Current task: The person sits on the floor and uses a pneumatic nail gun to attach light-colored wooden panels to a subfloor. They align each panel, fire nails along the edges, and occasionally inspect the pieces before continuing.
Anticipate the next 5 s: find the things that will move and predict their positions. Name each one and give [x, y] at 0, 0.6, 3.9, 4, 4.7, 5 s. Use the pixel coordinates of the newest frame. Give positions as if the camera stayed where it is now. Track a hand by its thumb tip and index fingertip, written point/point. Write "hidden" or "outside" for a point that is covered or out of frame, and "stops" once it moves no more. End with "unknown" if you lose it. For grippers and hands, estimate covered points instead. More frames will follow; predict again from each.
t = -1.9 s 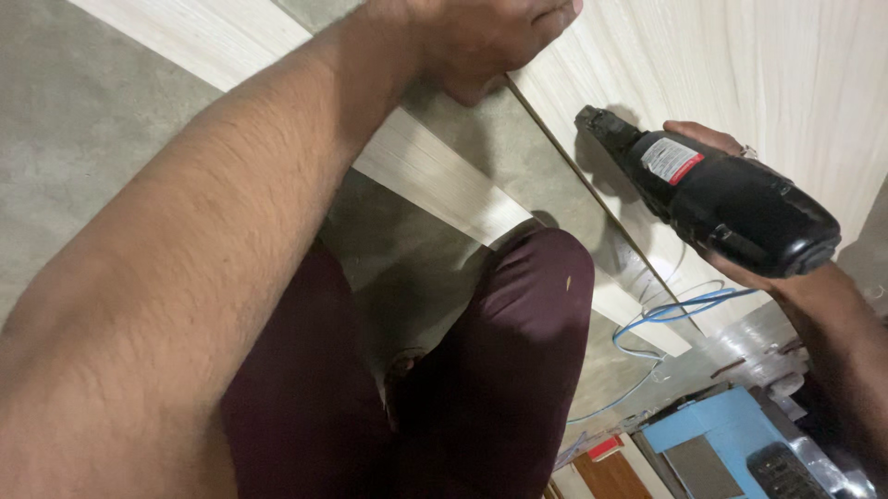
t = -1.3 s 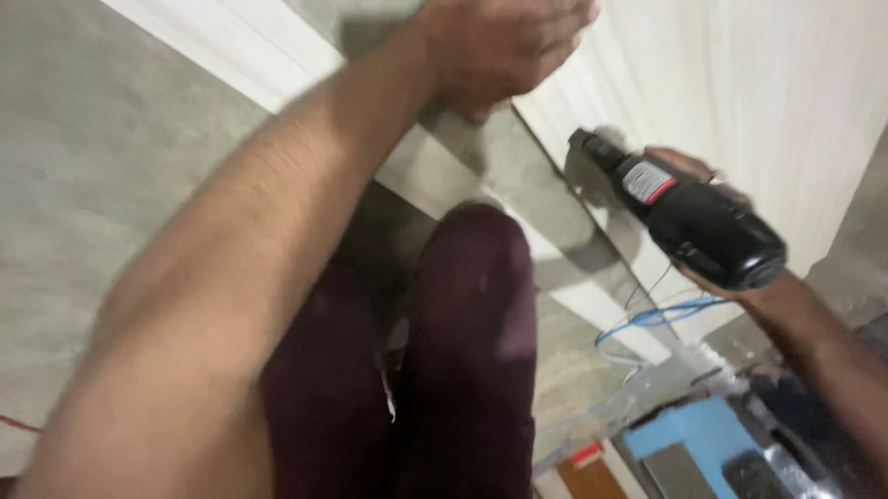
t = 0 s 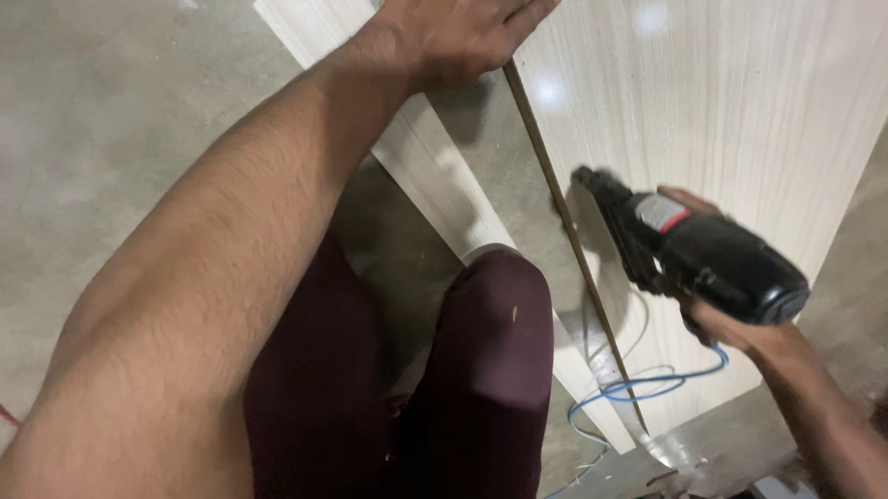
black pneumatic nail gun: [690, 249] [704, 208] [750, 49] [744, 38] outside outside
left hand: [504, 24]/outside [525, 10]/outside outside outside outside outside
right hand: [677, 290]/[670, 199] [675, 238]/[680, 145] [724, 98]/outside [708, 96]/outside [642, 13]/outside outside

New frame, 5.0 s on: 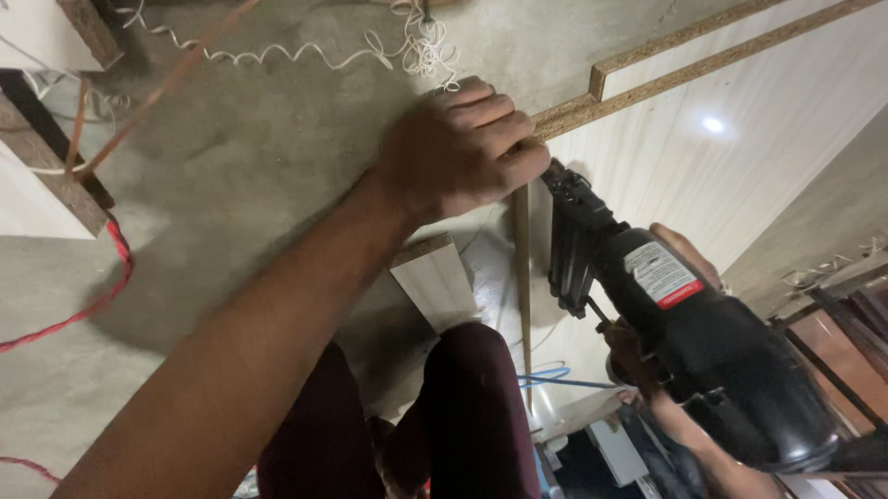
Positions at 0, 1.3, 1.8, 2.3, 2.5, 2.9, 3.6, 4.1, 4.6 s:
black pneumatic nail gun: [677, 319] [705, 308] [708, 326] [703, 323] [702, 314] [656, 265] [613, 240] [625, 231] [608, 216]
left hand: [531, 151]/[519, 155] [519, 139]/[510, 148] [510, 157]/[503, 162] [498, 138]/[498, 150] [494, 149]/[500, 152] [497, 135]/[501, 112] [480, 77]/[480, 68] [451, 71]/[443, 79] [440, 71]/[440, 73]
right hand: [610, 364]/[634, 297] [640, 339]/[671, 259] [640, 352]/[669, 263] [651, 325]/[681, 230] [642, 334]/[674, 240] [621, 315]/[656, 221] [625, 256]/[631, 238] [652, 251]/[667, 230] [636, 238]/[663, 229]

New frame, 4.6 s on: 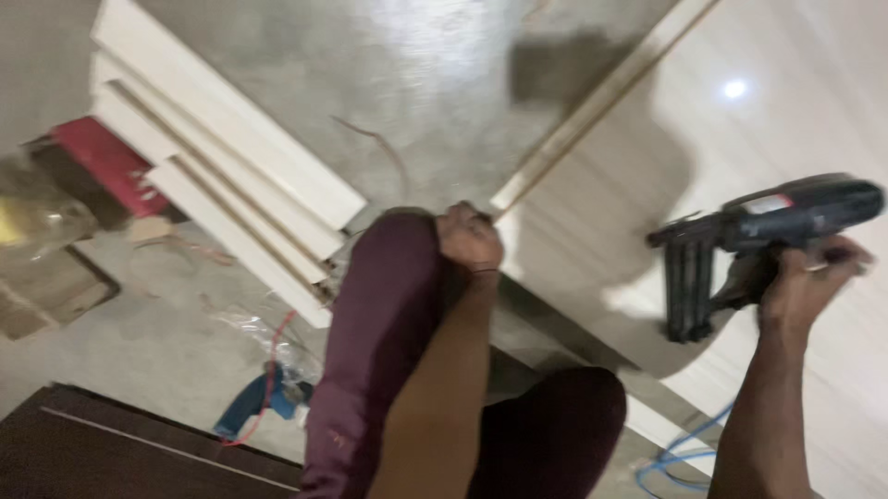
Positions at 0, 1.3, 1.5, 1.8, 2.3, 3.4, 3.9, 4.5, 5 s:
short light wood plank: [239, 241] [240, 241] [198, 269] [285, 473] outside outside outside outside outside
left hand: [474, 217]/[477, 216] [295, 255]/[229, 250] [285, 308]/[204, 283] [315, 467]/[234, 429] outside outside outside outside outside
right hand: [782, 258]/[829, 238] [535, 362]/[545, 346] [520, 382]/[531, 366] [419, 488]/[474, 474] outside outside outside outside outside

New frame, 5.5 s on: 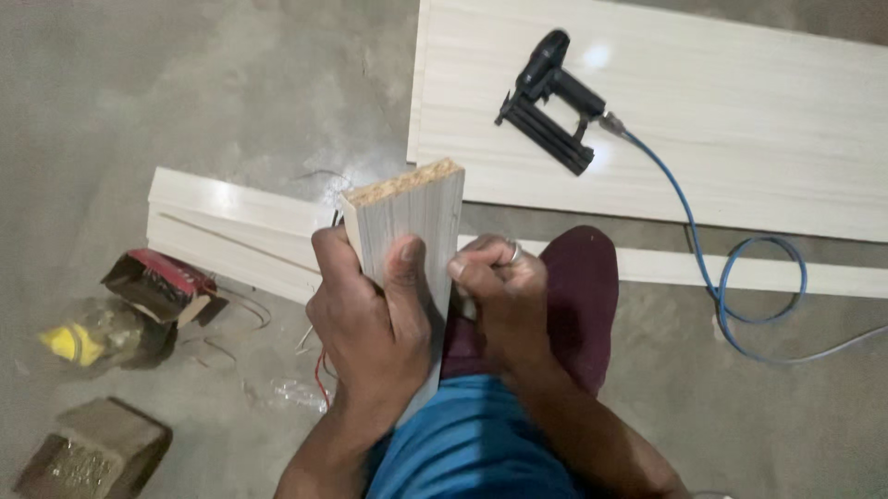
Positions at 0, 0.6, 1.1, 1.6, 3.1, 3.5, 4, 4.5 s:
short light wood plank: [416, 270] [468, 245] [484, 239] [481, 246] [409, 288] [387, 291] [394, 289] [406, 289]
left hand: [404, 235]/[371, 240] [467, 243]/[428, 243] [491, 233]/[450, 230] [488, 227]/[447, 228] [380, 230]/[367, 225] [356, 231]/[357, 232] [356, 233]/[355, 226] [376, 232]/[371, 217]
right hand: [458, 274]/[465, 279] [516, 222]/[516, 236] [520, 233]/[530, 242] [534, 227]/[542, 238] [443, 250]/[464, 261] [415, 263]/[443, 271] [427, 198]/[452, 210] [442, 122]/[476, 145]

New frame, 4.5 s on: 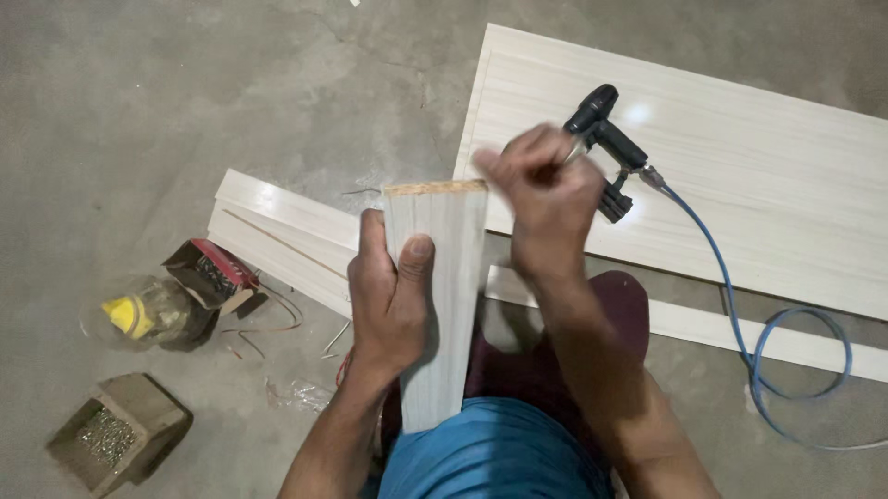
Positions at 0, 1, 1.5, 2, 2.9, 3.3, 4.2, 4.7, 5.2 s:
short light wood plank: [438, 298] [416, 275] [439, 305] [482, 299] [469, 292] [465, 298] [548, 211] [637, 215] [520, 271]
left hand: [421, 240]/[414, 230] [278, 25]/outside [345, 361]/[479, 176] [487, 299]/[463, 227] [435, 172]/[459, 147] [451, 179]/[428, 175] [550, 179]/[507, 96] [497, 272]/[498, 245] [372, 186]/[366, 174]
right hand: [490, 153]/[519, 176] [419, 358]/[420, 314] [469, 363]/[454, 310] [493, 340]/[473, 304] [477, 332]/[465, 311] [471, 332]/[461, 311] [542, 243]/[525, 229] [641, 226]/[617, 212] [745, 341]/[679, 293]

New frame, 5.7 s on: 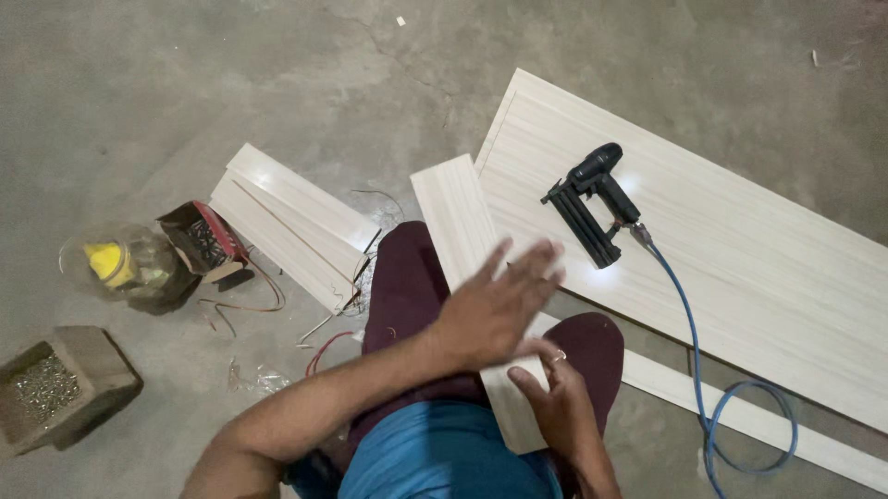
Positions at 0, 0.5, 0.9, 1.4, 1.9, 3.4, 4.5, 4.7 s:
short light wood plank: [479, 291] [486, 292] [630, 189] [597, 201] [528, 217] [486, 216] [465, 186] [463, 190]
left hand: [570, 356]/[577, 252] [414, 80]/[459, 84] [561, 298]/[564, 252] [500, 301]/[506, 288] [511, 278]/[490, 238] [461, 272]/[460, 245] [449, 192]/[446, 171] [446, 194]/[443, 173]
right hand: [510, 369]/[511, 342] [509, 354]/[525, 310] [597, 290]/[571, 270] [588, 256]/[558, 226] [539, 268]/[498, 251] [481, 257]/[503, 239] [443, 266]/[443, 259] [458, 273]/[455, 268]

